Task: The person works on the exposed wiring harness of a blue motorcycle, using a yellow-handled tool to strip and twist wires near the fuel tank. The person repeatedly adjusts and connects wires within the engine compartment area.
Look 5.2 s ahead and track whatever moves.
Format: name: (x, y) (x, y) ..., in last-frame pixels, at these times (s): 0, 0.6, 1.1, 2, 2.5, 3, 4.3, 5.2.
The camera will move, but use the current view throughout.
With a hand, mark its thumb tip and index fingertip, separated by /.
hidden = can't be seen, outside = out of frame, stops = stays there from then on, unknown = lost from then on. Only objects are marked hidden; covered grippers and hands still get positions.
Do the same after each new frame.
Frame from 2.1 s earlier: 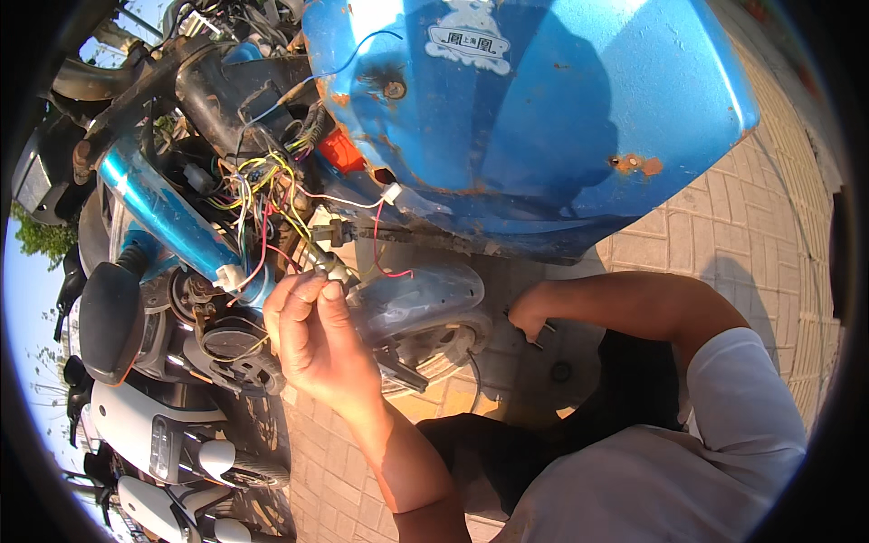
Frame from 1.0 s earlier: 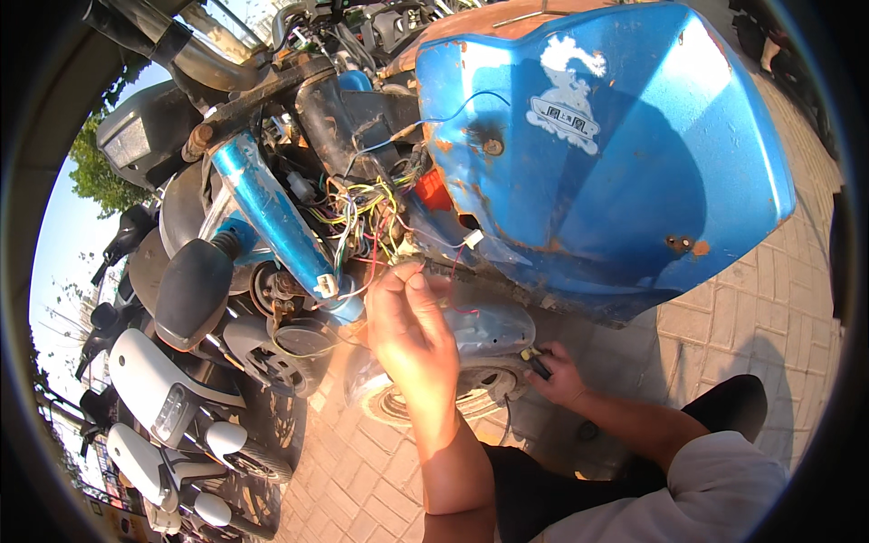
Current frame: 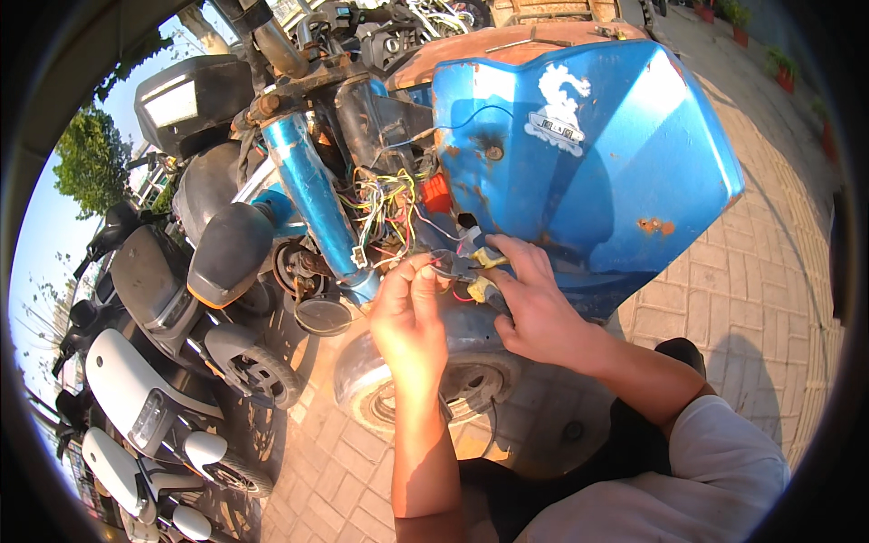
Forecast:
yellow and black handled pliers: (475, 271) (470, 274) (476, 294) (546, 402) stops
multicolored wiring harness with white connectors: (390, 214) (386, 215) (387, 210) (387, 214) (372, 208) (384, 203) stops
left hand: (425, 267)/(426, 257) (428, 265)/(435, 263) (464, 278)/(417, 301) (423, 276)/(419, 265) (383, 246)/(377, 238) (401, 237)/(396, 223) (402, 241)/(404, 234) (403, 240)/(408, 232)
right hand: (504, 312)/(484, 268) (495, 308)/(486, 282) (509, 342)/(475, 331) (571, 411)/(569, 397) (393, 231)/(388, 217) (419, 231)/(413, 228) (417, 225)/(424, 245) (423, 253)/(430, 227)

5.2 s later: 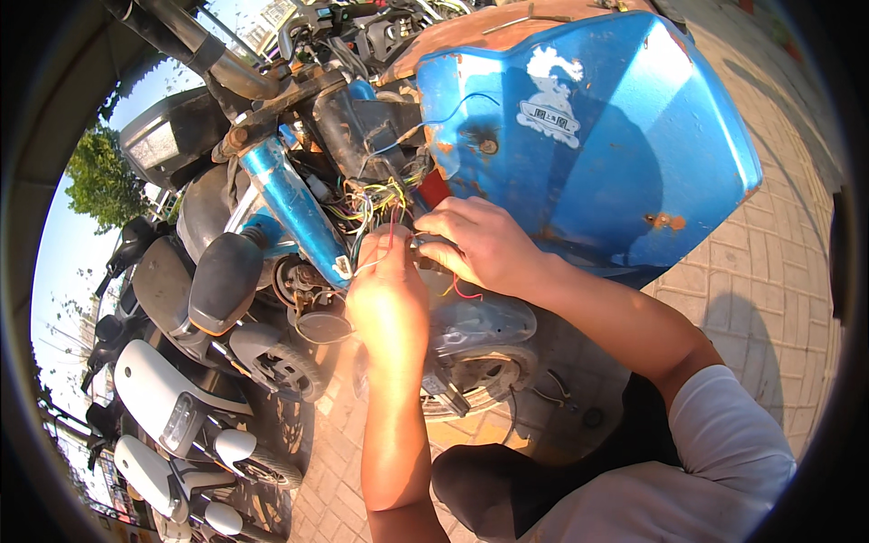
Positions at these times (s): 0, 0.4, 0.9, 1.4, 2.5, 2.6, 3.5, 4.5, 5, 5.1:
multicolored wiring harness with white connectors: (380, 206) (381, 205) (379, 206) (382, 223) (379, 226) (378, 227) (378, 226) (399, 220) stops
left hand: (400, 244)/(404, 236) (402, 245)/(403, 226) (399, 243)/(402, 230) (474, 316)/(457, 297) (453, 331)/(445, 325) (445, 335)/(443, 329) (450, 342)/(447, 343) (392, 292)/(380, 289) (278, 210)/(275, 213) (272, 210)/(267, 214)
right hand: (419, 258)/(425, 230) (417, 228)/(422, 246) (411, 220)/(424, 246) (480, 255)/(467, 226) (482, 252)/(474, 238) (484, 246)/(475, 232) (484, 236)/(463, 236) (456, 301)/(449, 263) (450, 307)/(439, 281) (449, 305)/(438, 280)

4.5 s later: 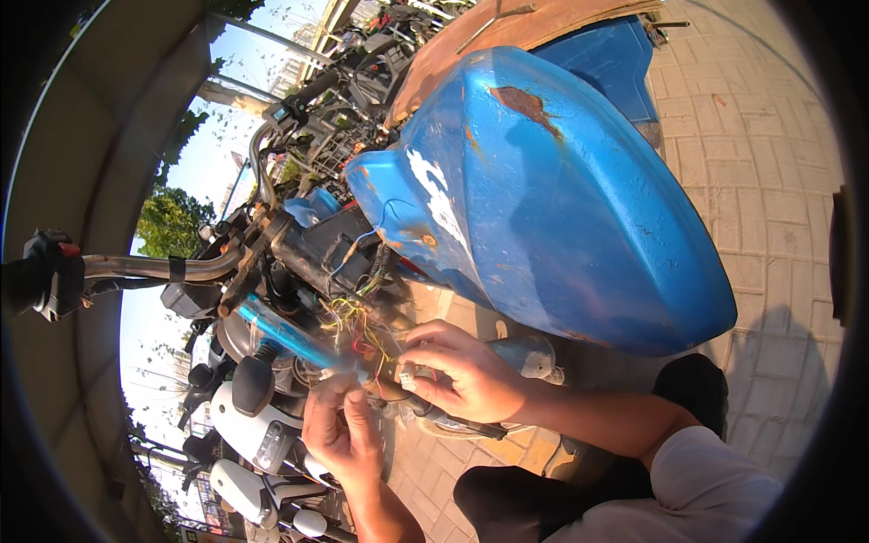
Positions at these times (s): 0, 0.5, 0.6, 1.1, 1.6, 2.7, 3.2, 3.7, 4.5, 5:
left hand: (352, 389)/(351, 382) (288, 316)/(289, 315) (286, 312)/(286, 314) (269, 294)/(269, 298) (279, 284)/(278, 286) (335, 342)/(329, 309) (351, 341)/(340, 312) (363, 357)/(355, 327) (357, 345)/(351, 319) (346, 342)/(348, 319)
right hand: (412, 386)/(400, 359) (411, 389)/(404, 367) (412, 386)/(405, 364) (412, 385)/(406, 365) (411, 382)/(407, 362) (377, 348)/(365, 325) (381, 343)/(367, 314) (377, 359)/(366, 337) (410, 357)/(395, 338) (440, 372)/(423, 348)

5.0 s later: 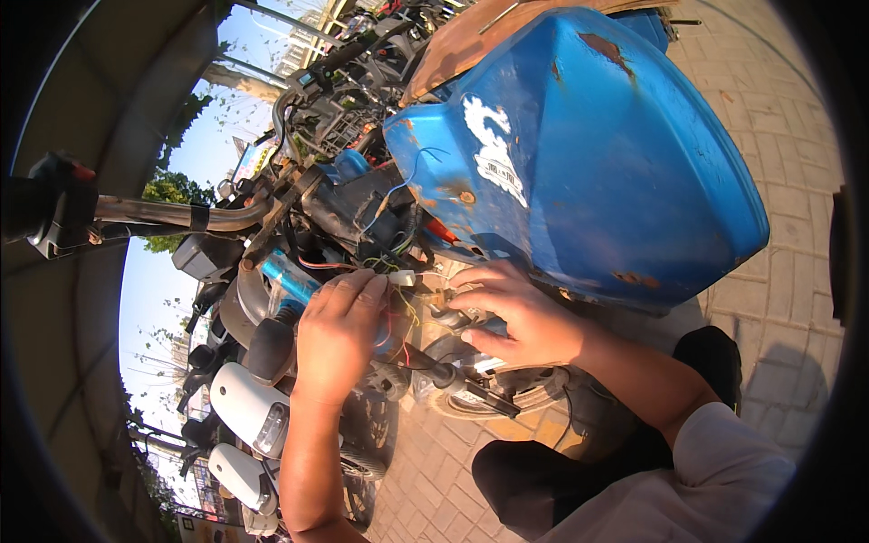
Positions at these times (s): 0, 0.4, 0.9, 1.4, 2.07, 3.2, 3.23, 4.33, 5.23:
multicolored wiring harness with white connectors: (395, 278) (388, 284) (391, 299) (397, 311) (395, 292) (393, 285) (392, 287) (384, 285) (394, 284)
left hand: (373, 305)/(379, 279) (373, 375)/(363, 360) (394, 393)/(382, 383) (403, 395)/(392, 384) (413, 385)/(403, 380) (377, 345)/(362, 333) (377, 347)/(358, 333) (396, 342)/(359, 318) (356, 308)/(348, 303)
right hand: (473, 334)/(456, 309) (363, 285)/(367, 277) (298, 233)/(304, 240) (296, 269)/(310, 256) (440, 293)/(438, 281) (459, 295)/(451, 288) (459, 297)/(452, 290) (414, 298)/(408, 284) (424, 238)/(435, 203)

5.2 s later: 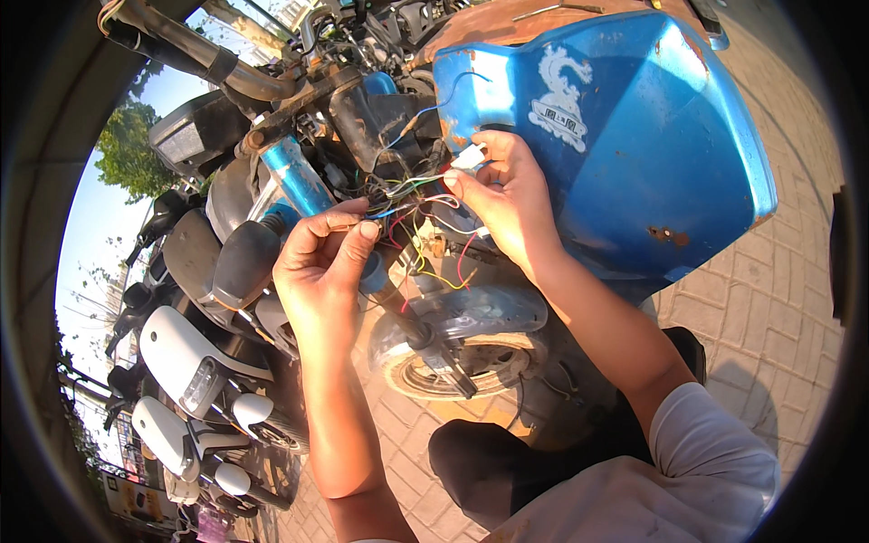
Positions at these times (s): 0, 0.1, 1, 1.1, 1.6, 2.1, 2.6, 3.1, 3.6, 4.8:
multicolored wiring harness with white connectors: (411, 210) (415, 216) (390, 207) (387, 206) (409, 229) (388, 178) (389, 182) (381, 193) (379, 195) (425, 226)
left hand: (367, 226)/(356, 219) (374, 220)/(364, 214) (377, 235)/(367, 224) (380, 231)/(369, 219) (393, 201)/(389, 193) (383, 200)/(382, 198) (376, 209)/(375, 203) (366, 227)/(356, 203) (372, 231)/(371, 221) (322, 225)/(329, 213)
right hand: (449, 173)/(468, 140) (459, 176)/(478, 139) (403, 222)/(400, 211) (398, 220)/(396, 213) (388, 199)/(390, 194) (383, 215)/(373, 192) (385, 222)/(378, 209) (385, 221)/(385, 223) (396, 231)/(390, 226) (326, 216)/(340, 211)

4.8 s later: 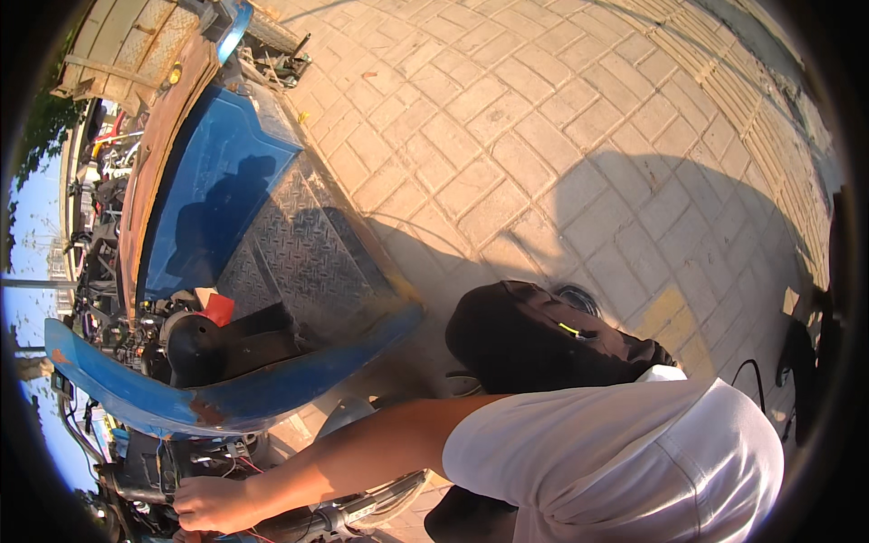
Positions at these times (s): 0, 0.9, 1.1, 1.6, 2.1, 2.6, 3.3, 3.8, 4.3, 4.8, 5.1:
multicolored wiring harness with white connectors: (236, 468) (228, 468) (229, 517) (196, 505) (185, 482) (198, 497) stops
left hand: (205, 538)/(200, 526) (201, 527)/(205, 530) (212, 528)/(210, 526) (210, 524)/(214, 524) (233, 526)/(215, 512) (238, 524)/(235, 514) (226, 519)/(194, 497) (232, 518)/(196, 494) (236, 522)/(186, 504) stops
right hand: (200, 531)/(200, 523) (219, 527)/(214, 518) (217, 514)/(220, 510) (223, 526)/(219, 518) (227, 520)/(222, 513) (242, 523)/(244, 507) (219, 500)/(232, 506) (227, 508)/(219, 505) (223, 502)/(219, 496) (221, 498)/(229, 500) (231, 500)/(211, 497)

